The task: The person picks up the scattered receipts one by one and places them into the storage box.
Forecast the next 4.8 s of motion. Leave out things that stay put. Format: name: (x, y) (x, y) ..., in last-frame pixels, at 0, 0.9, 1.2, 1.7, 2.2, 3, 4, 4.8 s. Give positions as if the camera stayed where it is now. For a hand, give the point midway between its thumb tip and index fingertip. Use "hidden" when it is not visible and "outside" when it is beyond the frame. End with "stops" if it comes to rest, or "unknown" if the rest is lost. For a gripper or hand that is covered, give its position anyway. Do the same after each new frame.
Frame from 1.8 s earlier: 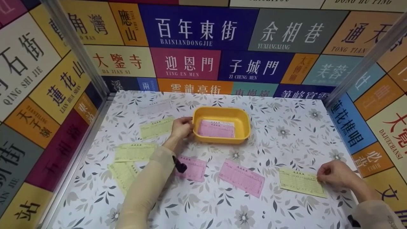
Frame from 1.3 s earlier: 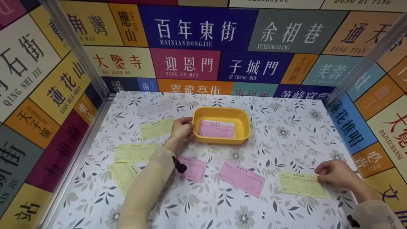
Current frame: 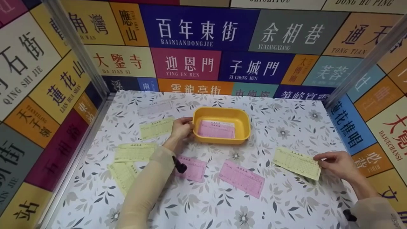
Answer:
yellow receipt: (297, 163) (287, 143) (280, 138) (260, 129) (241, 124) (220, 126) stops
right hand: (319, 158) (310, 137) (304, 130) (283, 121) (262, 117) (236, 116) (247, 112) (266, 140)

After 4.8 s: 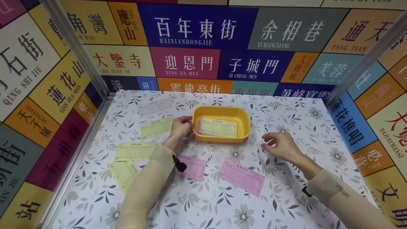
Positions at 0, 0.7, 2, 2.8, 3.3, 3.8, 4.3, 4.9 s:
pink receipt: (242, 177) (242, 177) (242, 172) (244, 168) (243, 162) (242, 146) (236, 127) (224, 123)
right hand: (266, 138) (263, 165) (266, 170) (263, 156) (262, 150) (264, 137) (258, 121) (242, 117)

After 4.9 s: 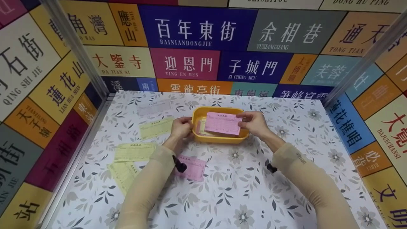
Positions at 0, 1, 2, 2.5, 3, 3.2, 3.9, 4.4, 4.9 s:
left hand: (197, 120) (197, 121) (196, 121) (197, 121) (188, 114) (180, 110) (154, 105) (144, 106) (144, 106)
right hand: (242, 117) (245, 114) (251, 120) stops

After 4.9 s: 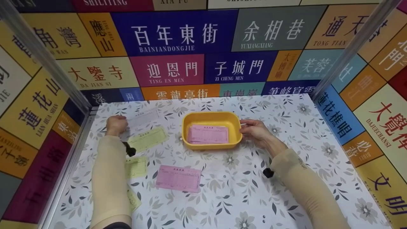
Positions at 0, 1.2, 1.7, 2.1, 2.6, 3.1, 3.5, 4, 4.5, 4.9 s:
white receipt: (142, 118) (142, 114) (143, 113) (150, 113) (166, 114) (190, 121) (202, 127) (213, 130) (216, 134) (217, 135)
left hand: (130, 118) (129, 115) (129, 115) (136, 114) (153, 115) (177, 118) (189, 122) (201, 123) (201, 122) (193, 120)

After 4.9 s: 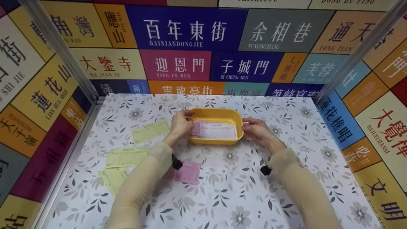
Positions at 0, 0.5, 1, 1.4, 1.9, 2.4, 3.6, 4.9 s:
left hand: (196, 114) (184, 111) (169, 113) (157, 116) (142, 122) (135, 125) (137, 129) (137, 124)

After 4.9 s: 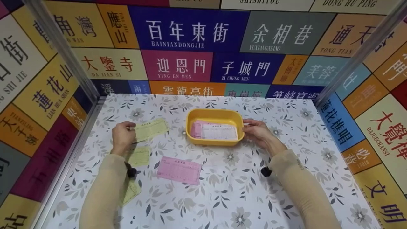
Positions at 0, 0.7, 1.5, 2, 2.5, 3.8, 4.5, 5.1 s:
yellow receipt: (149, 130) (152, 122) (167, 113) (180, 112) (194, 118) (214, 128) (216, 132) (216, 132)
left hand: (138, 124) (139, 118) (153, 108) (166, 107) (182, 110) (205, 118) (195, 110) (172, 109)

